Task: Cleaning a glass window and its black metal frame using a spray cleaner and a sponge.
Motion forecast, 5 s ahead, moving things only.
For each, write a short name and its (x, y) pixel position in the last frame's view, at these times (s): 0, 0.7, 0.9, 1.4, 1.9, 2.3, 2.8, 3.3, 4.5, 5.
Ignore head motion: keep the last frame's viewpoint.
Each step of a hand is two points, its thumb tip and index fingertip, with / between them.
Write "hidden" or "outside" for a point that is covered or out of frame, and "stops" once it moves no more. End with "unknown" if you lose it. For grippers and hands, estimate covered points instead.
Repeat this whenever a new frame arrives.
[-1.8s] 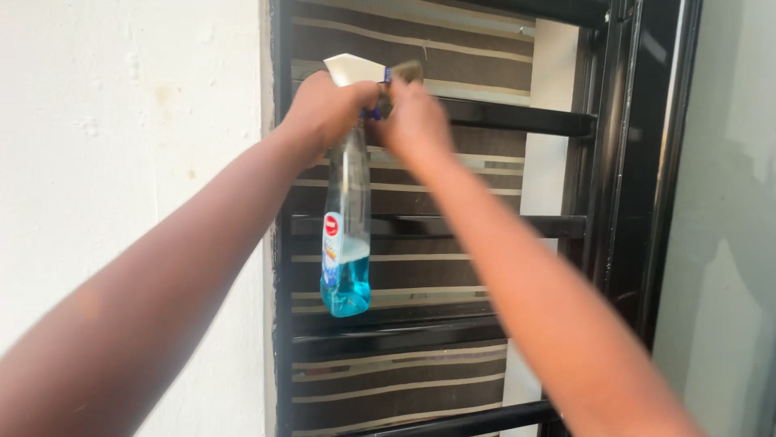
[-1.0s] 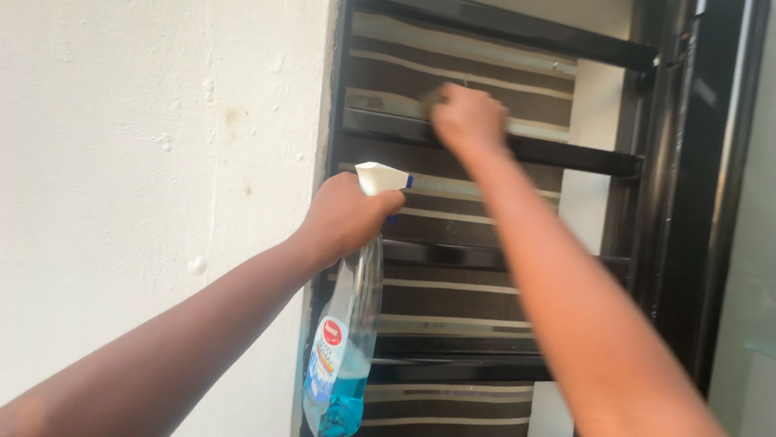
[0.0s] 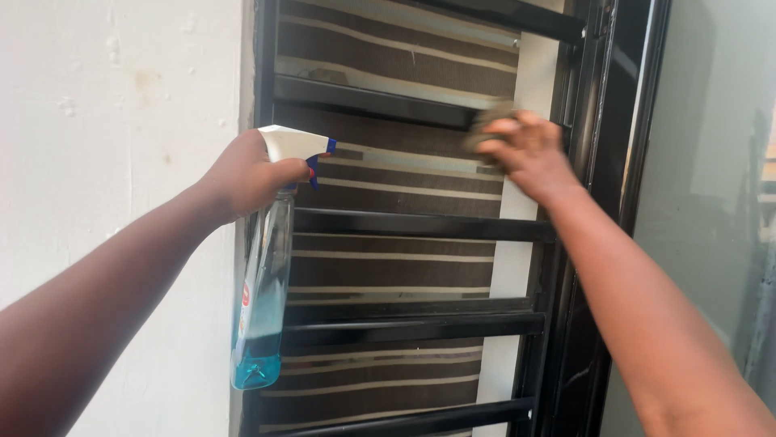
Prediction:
spray bottle of blue cleaner: (269, 259) (262, 259) (263, 257) (271, 255) (282, 258) (280, 256) (278, 260) (276, 250) (265, 270) (252, 265)
brown square sponge: (492, 131) (461, 198) (337, 184) (333, 206) (540, 246) (555, 193) (544, 236) (508, 289) (473, 344) (308, 355)
left hand: (309, 168)/(295, 176) (285, 182)/(312, 160) (281, 186)/(310, 166) (281, 183)/(313, 163) (293, 193)/(319, 175) (296, 197)/(319, 175) (291, 199)/(314, 174) (288, 196)/(313, 173) (278, 197)/(307, 178) (270, 194)/(296, 176)
right hand: (505, 167)/(483, 148) (450, 194)/(461, 187) (334, 196)/(344, 175) (353, 239)/(337, 235) (535, 272)/(521, 250) (543, 221)/(546, 180) (531, 267)/(539, 234) (501, 295)/(502, 285) (464, 340)/(493, 340) (298, 360)/(291, 348)

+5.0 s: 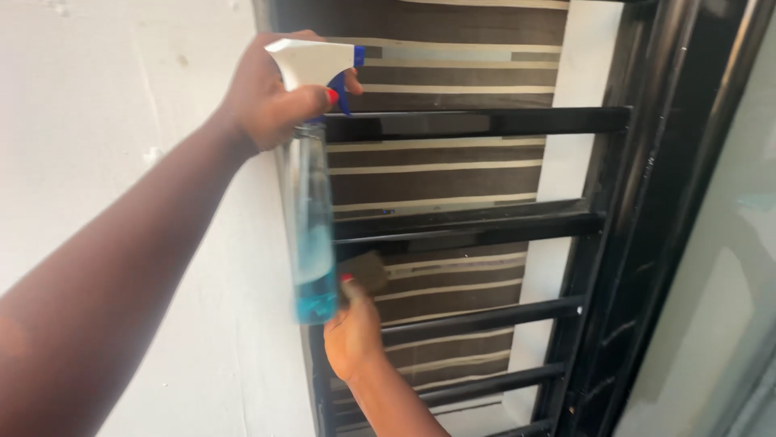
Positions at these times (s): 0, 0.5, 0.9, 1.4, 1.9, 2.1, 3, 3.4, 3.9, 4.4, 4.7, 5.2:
spray bottle of blue cleaner: (310, 186) (312, 190) (320, 187) (327, 198) (339, 334) (385, 385) outside outside outside outside outside hidden
brown square sponge: (361, 274) (457, 326) (564, 299) (428, 361) (426, 321) (443, 287) (508, 385) (480, 425) outside outside outside outside
left hand: (322, 105)/(345, 83) (318, 106)/(350, 81) (326, 105)/(352, 90) (330, 111)/(354, 93) (369, 252)/(380, 210) (408, 303)/(425, 238) outside/(489, 345) (488, 414)/(479, 376) (507, 412)/(492, 394) outside outside outside
right hand: (354, 279)/(344, 268) (473, 363)/(441, 328) (554, 332)/(548, 295) (410, 362)/(444, 363) (421, 338)/(456, 292) (424, 328)/(461, 264) outside/(565, 376) outside/(546, 407) outside outside unknown

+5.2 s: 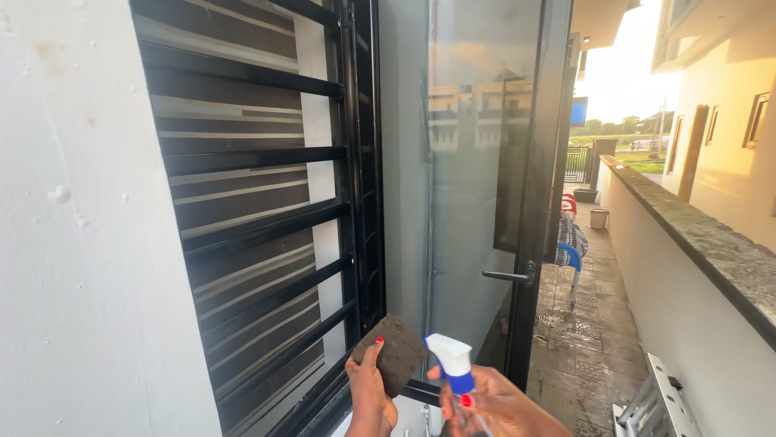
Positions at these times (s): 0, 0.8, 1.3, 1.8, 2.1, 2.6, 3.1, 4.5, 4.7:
spray bottle of blue cleaner: (467, 413) outside hidden hidden hidden hidden hidden hidden hidden
brown square sponge: (390, 354) (734, 377) outside (635, 322) (417, 278) (300, 294) (300, 239) (192, 226) (233, 237)
left hand: (380, 339)/(367, 347) (708, 348)/(698, 348) outside (620, 305)/(578, 298) (396, 270)/(377, 262) (260, 273)/(240, 272) (190, 248)/(178, 276) (184, 206)/(170, 218) (214, 236)/(195, 224)
right hand: (470, 397)/(435, 380) outside unknown

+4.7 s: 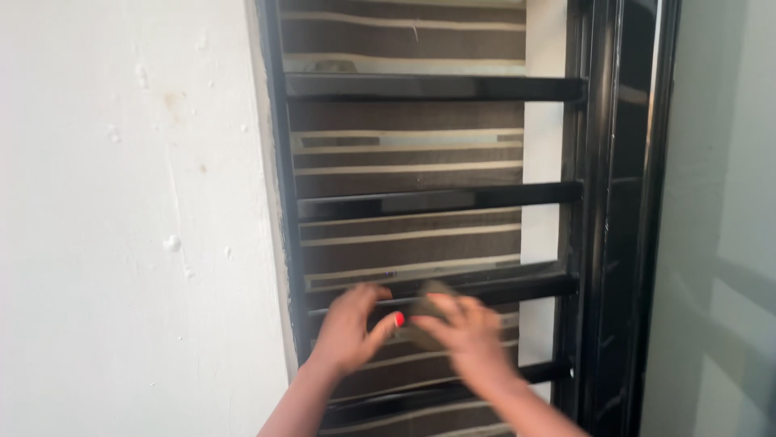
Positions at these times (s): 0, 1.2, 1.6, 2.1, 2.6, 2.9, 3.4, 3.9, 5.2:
brown square sponge: (433, 312) (530, 145) (376, 154) (445, 172) (534, 43) (504, 35) (303, 16) (527, 67) (362, 278)
left hand: (397, 318)/(384, 296) (377, 305)/(350, 316) (375, 306)/(347, 317) (375, 309)/(349, 319) (376, 309)/(351, 315) (377, 313)/(348, 320) (378, 321)/(348, 328) (382, 313)/(355, 321) (385, 307)/(348, 263)
right hand: (453, 343)/(420, 316) (506, 166)/(544, 124) (359, 159)/(383, 122) (464, 189)/(433, 178) (521, 75)/(562, 16) (471, 48)/(532, 24) (310, 56)/outside (537, 83)/(525, 46) (379, 298)/(352, 278)

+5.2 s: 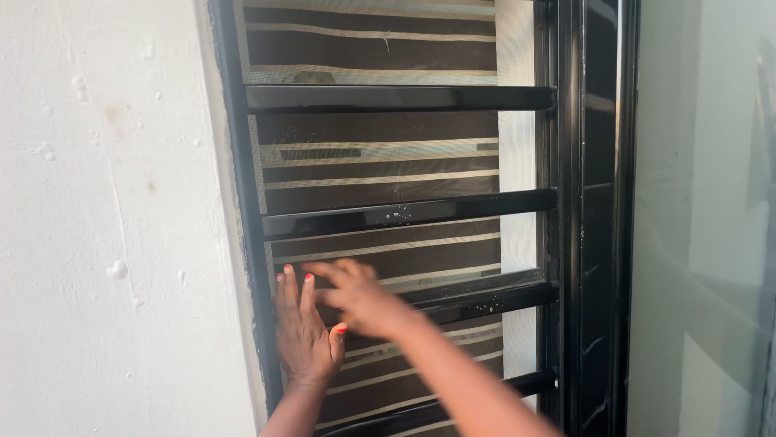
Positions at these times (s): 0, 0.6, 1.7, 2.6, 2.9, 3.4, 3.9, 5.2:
brown square sponge: (325, 289) (536, 285) (403, 368) (401, 388) outside (531, 436) outside outside
left hand: (348, 319)/(306, 276) (347, 318)/(324, 321) (347, 325)/(320, 327) (398, 410)/(380, 392) outside outside outside outside
right hand: (344, 309)/(314, 291) (519, 309)/(543, 279) (425, 384)/(402, 365) outside/(421, 396) outside (493, 431)/(555, 420) outside outside

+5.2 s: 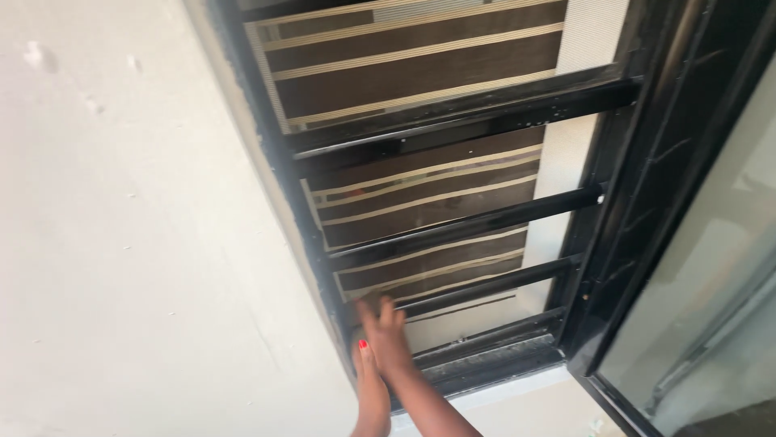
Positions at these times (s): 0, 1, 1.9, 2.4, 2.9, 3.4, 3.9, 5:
brown square sponge: (373, 311) (542, 288) (393, 309) (521, 262) (546, 287) (513, 334) (380, 379) (540, 313)
left hand: (360, 348)/(359, 339) (418, 343)/(383, 301) (366, 283)/(371, 280) (408, 313)/(388, 301) (404, 317)/(390, 309) (418, 316)/(398, 318) (420, 314)/(394, 315) (427, 318)/(397, 323)
right hand: (378, 339)/(369, 295) (573, 283)/(550, 269) (386, 330)/(405, 293) (529, 273)/(519, 245) (534, 312)/(550, 275) (505, 355)/(511, 318) (391, 389)/(379, 375) (541, 319)/(552, 297)

